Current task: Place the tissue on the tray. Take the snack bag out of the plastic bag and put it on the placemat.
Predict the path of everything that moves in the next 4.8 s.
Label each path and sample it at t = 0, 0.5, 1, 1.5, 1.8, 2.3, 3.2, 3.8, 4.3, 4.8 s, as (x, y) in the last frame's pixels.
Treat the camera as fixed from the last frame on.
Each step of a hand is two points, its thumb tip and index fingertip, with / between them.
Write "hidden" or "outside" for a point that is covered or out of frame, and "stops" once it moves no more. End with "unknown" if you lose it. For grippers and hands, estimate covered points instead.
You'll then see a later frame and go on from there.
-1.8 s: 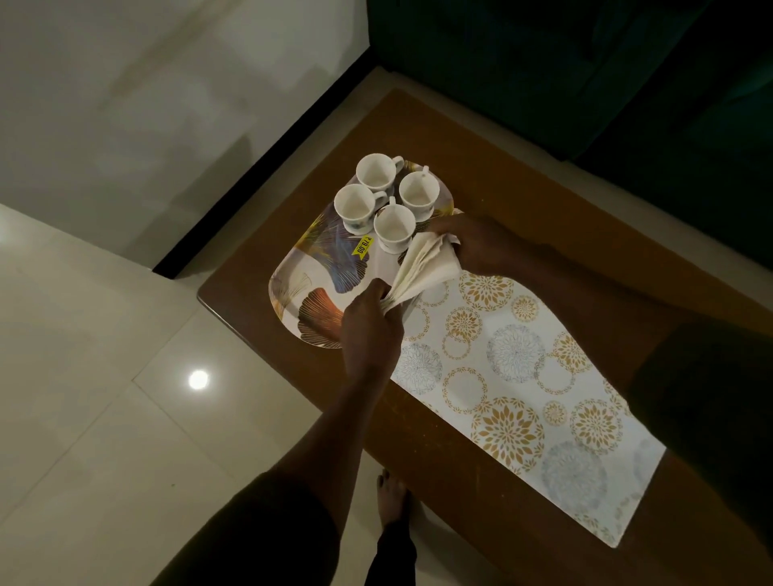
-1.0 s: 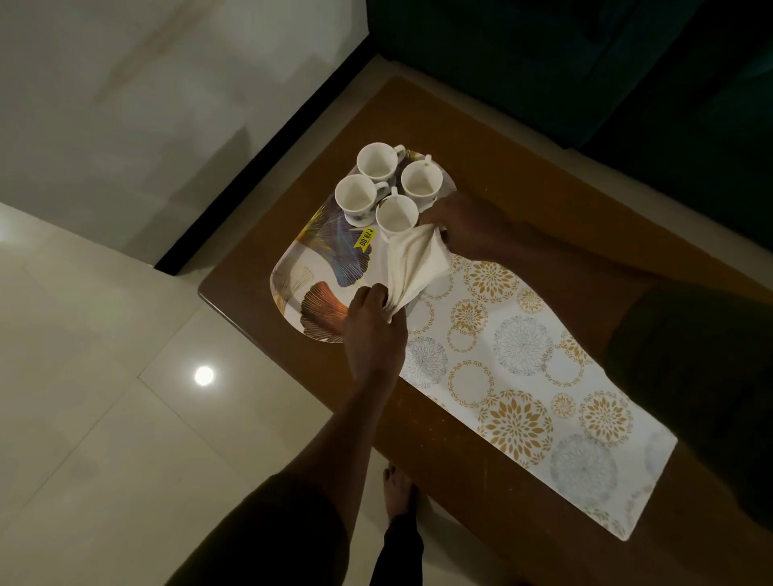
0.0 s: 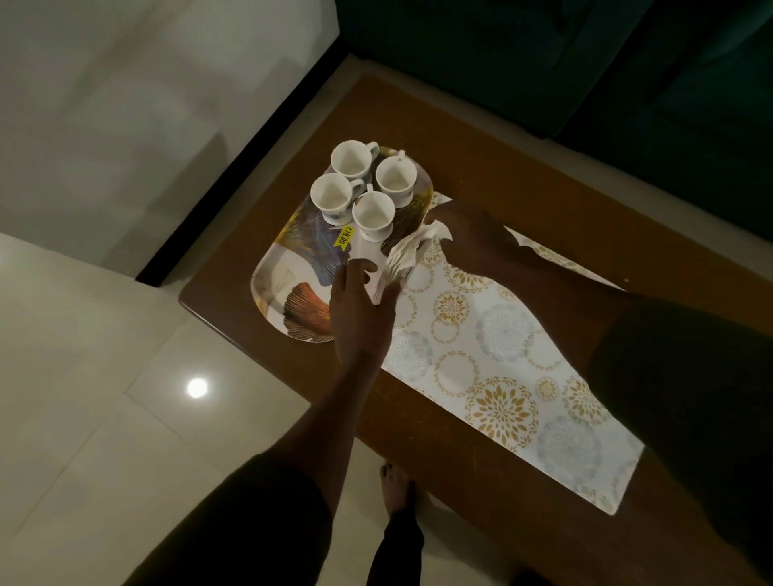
white folded tissues: (407, 255) (388, 263) stops
clear zip bag with blue seal: hidden hidden outside outside outside outside outside (754, 383) (674, 333) (756, 311)
yellow Zoff snack bag: hidden hidden outside outside outside outside outside (771, 426) (697, 387) (729, 320)
left hand: (400, 279)/(376, 270) (558, 262)/(539, 240) outside outside outside outside outside (706, 348)/(740, 358) (589, 294)/(602, 307) (745, 262)/(718, 277)
right hand: (447, 241)/(429, 220) (597, 253)/(606, 208) outside outside outside outside outside (692, 314)/(684, 334) (698, 288)/(729, 288) outside

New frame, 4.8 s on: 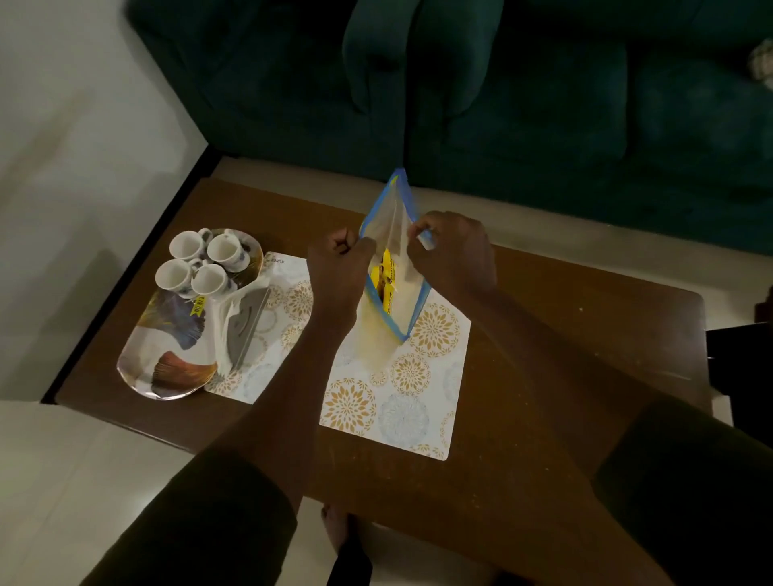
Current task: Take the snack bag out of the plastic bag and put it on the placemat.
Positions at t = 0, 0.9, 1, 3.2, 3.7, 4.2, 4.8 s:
clear zip bag with blue seal: (391, 278) (432, 346) hidden (342, 377) (278, 405) (260, 436) (352, 356)
yellow Zoff snack bag: (385, 288) (395, 355) hidden hidden (356, 341) (319, 345) (330, 356)
left hand: (368, 252)/(355, 265) (407, 303)/(389, 319) (384, 280)/(388, 309) (291, 407)/(314, 381) (231, 427)/(235, 414) (215, 441)/(224, 439) (294, 357)/(297, 358)
right hand: (413, 238)/(409, 234) (424, 337)/(423, 344) unknown

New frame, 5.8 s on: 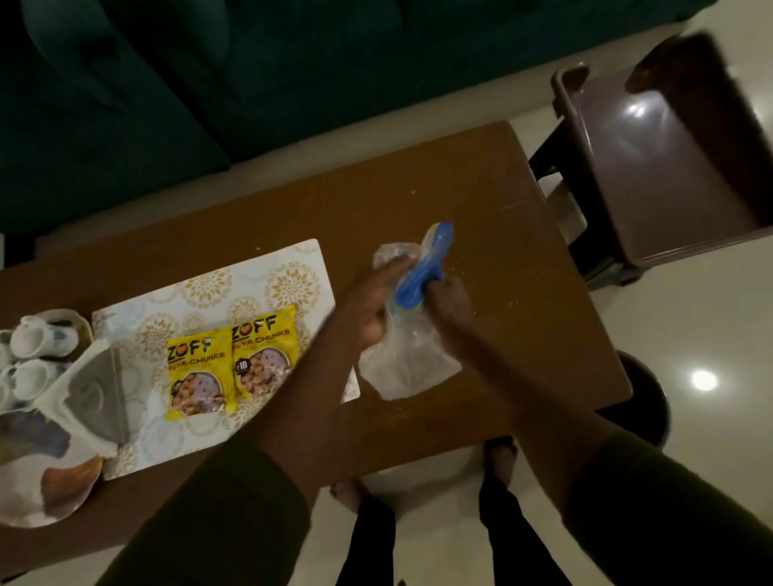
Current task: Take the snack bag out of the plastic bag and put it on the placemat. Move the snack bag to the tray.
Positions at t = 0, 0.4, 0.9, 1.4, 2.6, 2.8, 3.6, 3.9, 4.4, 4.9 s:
clear zip bag with blue seal: (411, 324) (449, 298) (620, 324) (646, 388) hidden hidden hidden hidden hidden hidden
yellow Zoff snack bag: (199, 375) (199, 375) (199, 375) (199, 375) (199, 375) (199, 375) (212, 369) (220, 372) (175, 402) (50, 494)
left hand: (412, 261)/(420, 266) (406, 287)/(423, 276) (629, 330)/(599, 286) (664, 343)/(661, 331) (374, 331)/(379, 321) (290, 359)/(297, 345) (191, 385)/(155, 371) (194, 393)/(181, 381) (136, 448)/(147, 411) outside
right hand: (425, 282)/(414, 292) (484, 263)/(422, 273) (629, 310)/(642, 294) (648, 381)/(675, 380) (446, 281)/(441, 263) (365, 299)/(355, 279) (252, 354)/(282, 311) (261, 358)/(288, 310) (129, 382)/(146, 374) (18, 503)/(40, 450)

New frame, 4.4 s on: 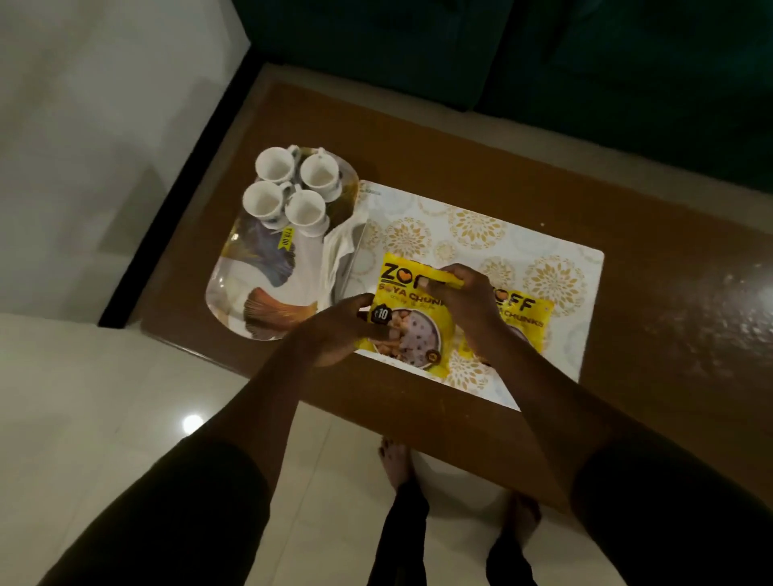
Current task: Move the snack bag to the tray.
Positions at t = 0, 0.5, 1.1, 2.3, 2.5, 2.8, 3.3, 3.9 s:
yellow Zoff snack bag: (412, 315) (264, 316) (243, 288) (231, 280) stops
yellow Zoff snack bag: (517, 321) (517, 321) (517, 321) (517, 321) (507, 329) (472, 342) (292, 349) (275, 295)
left hand: (394, 342)/(402, 311) (226, 335)/(229, 310) (214, 305)/(209, 299) (480, 323)/(456, 291) (488, 322)/(463, 304) (459, 312)/(453, 313) (263, 338)/(258, 328) (243, 294)/(243, 261)
right hand: (417, 280)/(428, 281) (285, 319)/(309, 283) (244, 320)/(254, 291) (537, 325)/(552, 312) (530, 329)/(547, 324) (486, 342)/(491, 329) (321, 360)/(342, 332) (284, 323)/(298, 299)

